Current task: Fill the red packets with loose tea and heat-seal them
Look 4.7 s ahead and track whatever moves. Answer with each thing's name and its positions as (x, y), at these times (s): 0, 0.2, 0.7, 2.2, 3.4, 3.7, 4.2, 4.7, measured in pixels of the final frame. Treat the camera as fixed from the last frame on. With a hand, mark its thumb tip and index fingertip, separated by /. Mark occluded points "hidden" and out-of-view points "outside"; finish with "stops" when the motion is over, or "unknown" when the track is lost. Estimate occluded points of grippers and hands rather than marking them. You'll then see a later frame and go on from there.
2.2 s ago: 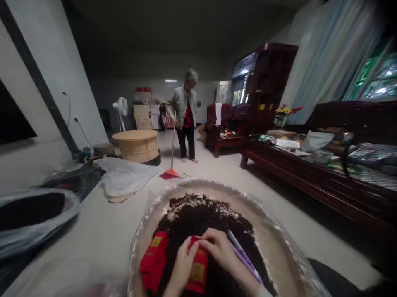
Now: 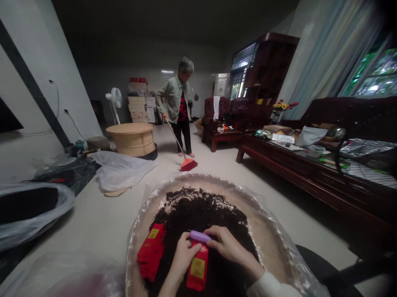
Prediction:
red tea packet with gold label: (198, 266) (194, 259) (193, 258) hidden hidden hidden hidden hidden
red tea packet with gold label: (151, 241) (151, 241) (151, 241) hidden (202, 257) (204, 260) (207, 264) (210, 274)
purple heat sealer: (203, 238) (203, 230) (222, 231) (243, 251) stops
left hand: (203, 243)/(196, 238) (200, 239)/(194, 232) (193, 230)/(194, 239) unknown
right hand: (208, 243)/(200, 238) (208, 236)/(202, 226) (197, 231)/(197, 230) (211, 236)/(208, 233) (209, 241)/(202, 226) (209, 240)/(202, 228) (208, 240)/(207, 243) (210, 251)/(207, 259)

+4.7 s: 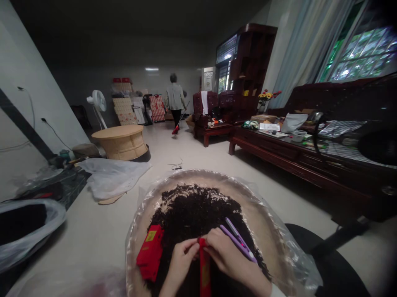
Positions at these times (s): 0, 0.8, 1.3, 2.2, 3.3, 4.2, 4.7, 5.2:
red tea packet with gold label: (205, 266) (203, 250) (200, 241) (192, 247) (166, 239) (186, 234) (193, 229) (189, 230)
handful of loose tea: hidden hidden hidden hidden hidden (212, 213) (203, 208) (192, 218)
left hand: (201, 243)/(204, 242) (200, 246)/(206, 249) (196, 249)/(198, 229) (183, 256)/(189, 234) (170, 240)/(163, 227) (187, 237)/(183, 223) (192, 234)/(189, 219) (190, 233)/(185, 220)
right hand: (206, 244)/(203, 252) (196, 260)/(200, 273) (202, 231)/(189, 240) (189, 230)/(178, 247) (175, 269)/(174, 250) (213, 196)/(209, 202) (214, 192)/(202, 195) (200, 203)/(185, 210)

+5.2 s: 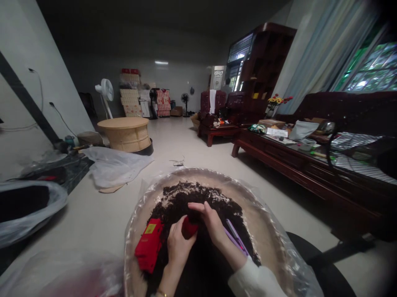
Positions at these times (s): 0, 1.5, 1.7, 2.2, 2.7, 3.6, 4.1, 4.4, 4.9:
red tea packet with gold label: (190, 227) (180, 227) (180, 227) (185, 233) (190, 238) (195, 243) (201, 258) (199, 260) (193, 254)
left hand: (190, 230)/(186, 216) (181, 231)/(178, 217) (181, 230)/(178, 216) (188, 234)/(181, 220) (196, 249)/(194, 235) (200, 255)/(197, 246) (209, 269)/(207, 250) (209, 248)/(205, 242) (201, 241)/(199, 236)
right hand: (205, 202)/(189, 207) (190, 220)/(182, 214) (194, 217)/(186, 211) (185, 230)/(186, 227) (196, 220)/(195, 226) (200, 216)/(198, 219) (187, 229)/(199, 235) (196, 220)/(201, 227) (233, 243)/(230, 229)

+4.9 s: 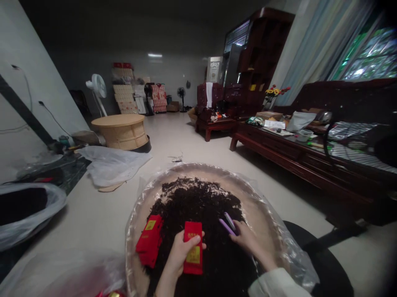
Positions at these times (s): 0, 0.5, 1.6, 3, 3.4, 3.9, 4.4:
red tea packet with gold label: (193, 248) (197, 255) (193, 259) (188, 253) (191, 257) (167, 242) hidden
purple heat sealer: (233, 229) (205, 232) (198, 231) (203, 219) (230, 223) stops
left hand: (200, 235)/(199, 231) (205, 241)/(203, 235) (193, 228)/(198, 226) (194, 236)/(195, 231) (192, 230)/(191, 238) (152, 228)/(155, 224) (151, 232)/(150, 230)
right hand: (232, 235)/(230, 222) (207, 240)/(201, 227) (199, 237)/(196, 234) (200, 216)/(198, 212) (193, 234)/(192, 241) (179, 230)/(175, 230) (200, 229)/(195, 225)

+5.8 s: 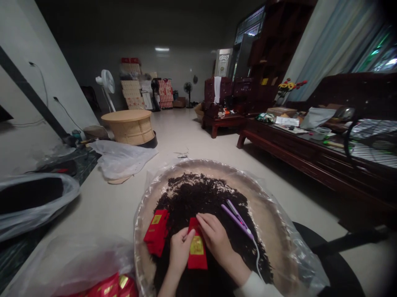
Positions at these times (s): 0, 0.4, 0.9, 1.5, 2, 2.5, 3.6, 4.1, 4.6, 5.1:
red tea packet with gold label: (197, 245) (199, 249) (199, 250) (199, 243) (205, 244) (202, 249) (156, 226) (159, 227) (166, 227) (191, 222)
left hand: (197, 230)/(199, 235) (200, 235)/(201, 241) (200, 235)/(203, 237) (198, 234)/(203, 230) (200, 237)/(205, 241) (197, 236)/(203, 236) (163, 230)/(155, 221) (167, 229)/(158, 220) (171, 230)/(163, 220) (193, 226)/(189, 213)
right hand: (202, 226)/(194, 216) (202, 224)/(200, 223) (202, 225)/(203, 227) (205, 236)/(202, 241) (198, 254)/(205, 262) (196, 258)/(197, 264) (171, 227)/(174, 206) (172, 258)/(171, 231) (188, 249)/(189, 242) (216, 195)/(212, 200)

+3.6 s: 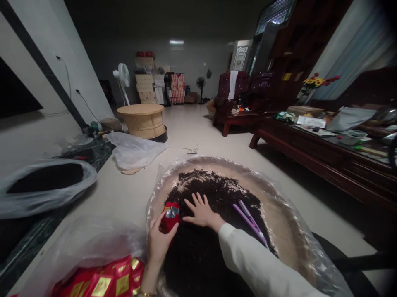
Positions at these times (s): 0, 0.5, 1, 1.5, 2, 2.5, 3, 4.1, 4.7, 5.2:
red tea packet with gold label: (171, 217) (174, 219) (179, 220) (202, 217) (211, 214) (206, 214) (205, 217) (213, 240) (197, 220) (196, 219)
handful of loose tea: hidden hidden hidden (228, 208) (230, 200) (216, 205) hidden hidden hidden hidden
left hand: (175, 221)/(166, 212) (178, 221)/(169, 211) (182, 222)/(174, 212) (204, 221)/(200, 208) (212, 219)/(210, 205) (210, 217)/(205, 203) (208, 217)/(200, 203) (220, 233)/(218, 226) (198, 222)/(196, 209) (198, 224)/(195, 205)
right hand: (181, 219)/(185, 199) (182, 249)/(181, 223) (198, 243)/(198, 236) (229, 194)/(225, 197) (240, 186)/(229, 188) (229, 193)/(209, 191) (209, 220)/(208, 214) (211, 213)/(222, 227) (221, 211)/(213, 209) (221, 265)/(208, 234)

